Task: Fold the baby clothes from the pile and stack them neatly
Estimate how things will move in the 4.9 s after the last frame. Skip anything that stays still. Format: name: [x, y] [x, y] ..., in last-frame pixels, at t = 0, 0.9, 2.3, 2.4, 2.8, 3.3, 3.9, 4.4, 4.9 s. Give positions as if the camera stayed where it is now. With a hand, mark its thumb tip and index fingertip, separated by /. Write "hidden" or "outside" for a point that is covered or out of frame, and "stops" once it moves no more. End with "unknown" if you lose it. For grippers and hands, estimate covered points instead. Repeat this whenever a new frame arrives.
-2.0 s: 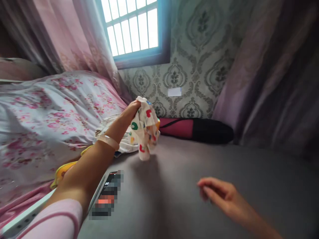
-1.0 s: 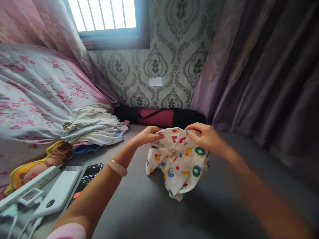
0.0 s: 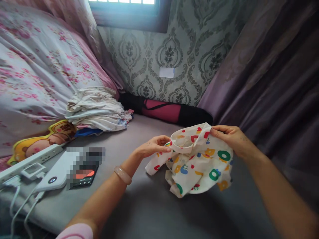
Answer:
white baby shirt with colorful letter print: [193, 159] [192, 129] [213, 124] [218, 123] [242, 127] [188, 177] [175, 180] [176, 173] [176, 174]
left hand: [171, 149]/[173, 143] [178, 80]/[178, 79] [182, 82]/[183, 82] [183, 79]/[184, 79] [192, 51]/[187, 49] [169, 116]/[168, 119] [167, 139]/[167, 139] [167, 135]/[165, 136] [154, 137]/[149, 139]
right hand: [209, 130]/[207, 130] [233, 89]/[228, 91] [246, 89]/[243, 86] [252, 88]/[248, 84] outside [216, 125]/[212, 128] [194, 146]/[191, 146] [193, 142]/[194, 143] [211, 151]/[212, 156]

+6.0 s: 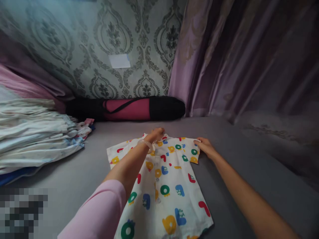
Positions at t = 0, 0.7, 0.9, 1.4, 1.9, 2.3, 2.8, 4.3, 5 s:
white baby shirt with colorful letter print: [160, 179] [161, 177] [161, 177] [158, 180] [153, 181] [153, 180] [154, 181] [154, 181] [157, 181]
right hand: [194, 142]/[193, 142] [197, 143]/[198, 144] [194, 141]/[194, 140] [171, 141]/[170, 137] [134, 145]/[140, 137] [133, 146]/[139, 137] [142, 136]/[145, 131] [212, 216]/[210, 219] [202, 206]/[205, 207]

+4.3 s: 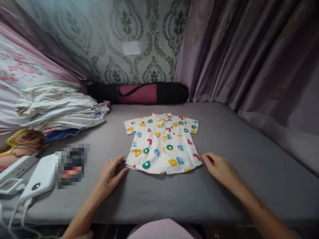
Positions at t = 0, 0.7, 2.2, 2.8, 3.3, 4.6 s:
left hand: [127, 168]/[126, 158] [126, 160]/[130, 156] [161, 154]/[161, 159] [158, 165]/[160, 155] [159, 167]/[163, 161] [132, 144]/[130, 142]
right hand: [202, 159]/[201, 163] [196, 156]/[199, 158] [179, 150]/[178, 151] [177, 162]/[170, 155] [191, 154]/[188, 152] [168, 155]/[164, 147]

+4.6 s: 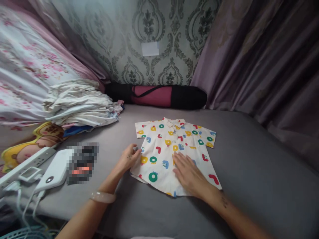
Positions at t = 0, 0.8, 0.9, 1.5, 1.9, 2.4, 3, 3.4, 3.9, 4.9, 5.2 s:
left hand: [140, 150]/[138, 147] [141, 123]/[138, 124] [142, 123]/[139, 124] [138, 122]/[140, 122] [157, 124]/[158, 122] [166, 138]/[166, 129] [148, 186]/[154, 166] [170, 199]/[174, 189] [173, 194]/[173, 193] [172, 163]/[173, 161] [191, 137]/[191, 139]
right hand: [178, 169]/[175, 158] [153, 132]/[154, 127] [151, 132]/[154, 126] [147, 133]/[151, 126] [182, 122]/[183, 119] [185, 134]/[185, 127] [179, 197]/[173, 176] [184, 192]/[180, 192] [187, 179]/[185, 180] [204, 178]/[197, 172] [219, 174]/[216, 174]

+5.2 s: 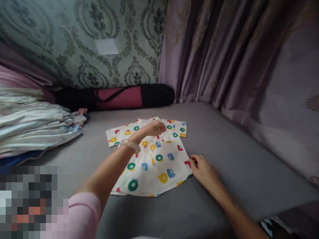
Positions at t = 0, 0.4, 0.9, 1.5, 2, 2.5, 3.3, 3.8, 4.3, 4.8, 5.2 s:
white baby shirt with colorful letter print: [151, 153] [150, 153] [151, 152] [147, 153] [145, 151] [147, 152] [139, 152] stops
left hand: [164, 132]/[165, 134] [190, 125]/[186, 122] unknown
right hand: [192, 159]/[190, 159] [190, 160]/[191, 165] [186, 165]/[186, 158] [181, 174]/[171, 167] [183, 181]/[170, 177] [170, 133]/[165, 132] [148, 128]/[149, 121] [139, 126]/[139, 121] [149, 130]/[148, 127] [167, 168]/[164, 154] [164, 174]/[162, 158]

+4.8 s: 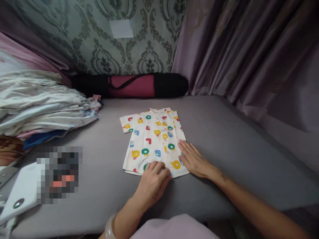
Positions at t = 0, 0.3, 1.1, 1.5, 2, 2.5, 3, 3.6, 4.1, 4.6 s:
white baby shirt with colorful letter print: [156, 139] [156, 139] [155, 144] [156, 142] [163, 142] stops
left hand: [169, 176]/[171, 174] [169, 177]/[172, 175] [128, 163]/[125, 161] [128, 163]/[127, 169] [144, 164]/[147, 163] [147, 167]/[153, 164] [149, 167]/[153, 166] [159, 176]/[157, 157] [158, 175]/[157, 158] [142, 169]/[144, 160]
right hand: [181, 157]/[178, 144] [178, 162]/[175, 148] [121, 124]/[123, 122] [124, 123]/[124, 121] [150, 111]/[148, 110] [162, 119]/[165, 112] [165, 122]/[165, 120] [145, 119]/[147, 113] [147, 119]/[147, 113] [154, 123]/[155, 117]

